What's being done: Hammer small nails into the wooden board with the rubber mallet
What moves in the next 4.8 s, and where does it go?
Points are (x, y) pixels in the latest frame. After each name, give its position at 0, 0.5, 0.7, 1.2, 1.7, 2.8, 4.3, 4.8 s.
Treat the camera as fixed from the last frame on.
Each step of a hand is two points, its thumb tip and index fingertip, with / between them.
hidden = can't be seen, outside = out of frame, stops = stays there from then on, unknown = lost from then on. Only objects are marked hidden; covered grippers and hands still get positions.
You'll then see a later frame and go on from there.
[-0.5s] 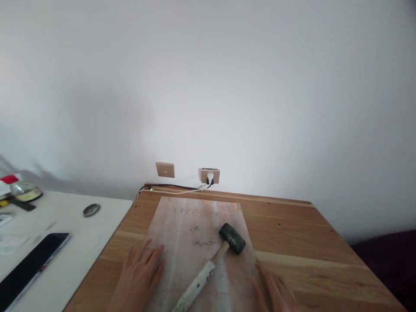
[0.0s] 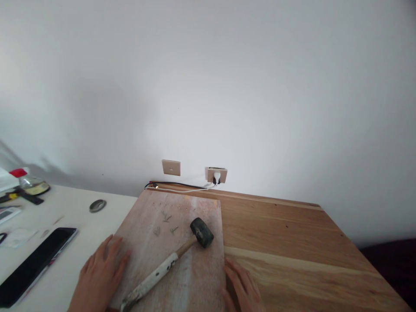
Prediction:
rubber mallet with black head: (184, 249) (184, 249) (184, 249) (184, 249) (184, 249) hidden (273, 240) (278, 255)
pale wooden board: (173, 245) (174, 245) (173, 245) (189, 247) (225, 258) (231, 255) stops
left hand: (123, 252)/(122, 241) (123, 249)/(121, 241) (125, 251)/(123, 241) (138, 255)/(139, 243) (167, 259)/(172, 253) (217, 237)/(221, 239) (249, 221)/(257, 212) (221, 232)/(226, 229)
right hand: (224, 286)/(222, 268) (222, 286)/(218, 268) (222, 287)/(218, 271) (242, 284)/(238, 274) (297, 300)/(290, 287) unknown

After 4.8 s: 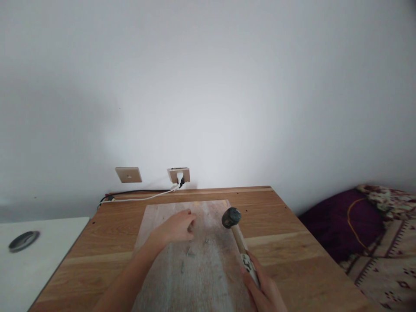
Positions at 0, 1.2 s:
left hand: (188, 233)/(193, 228) (208, 213)/(211, 212)

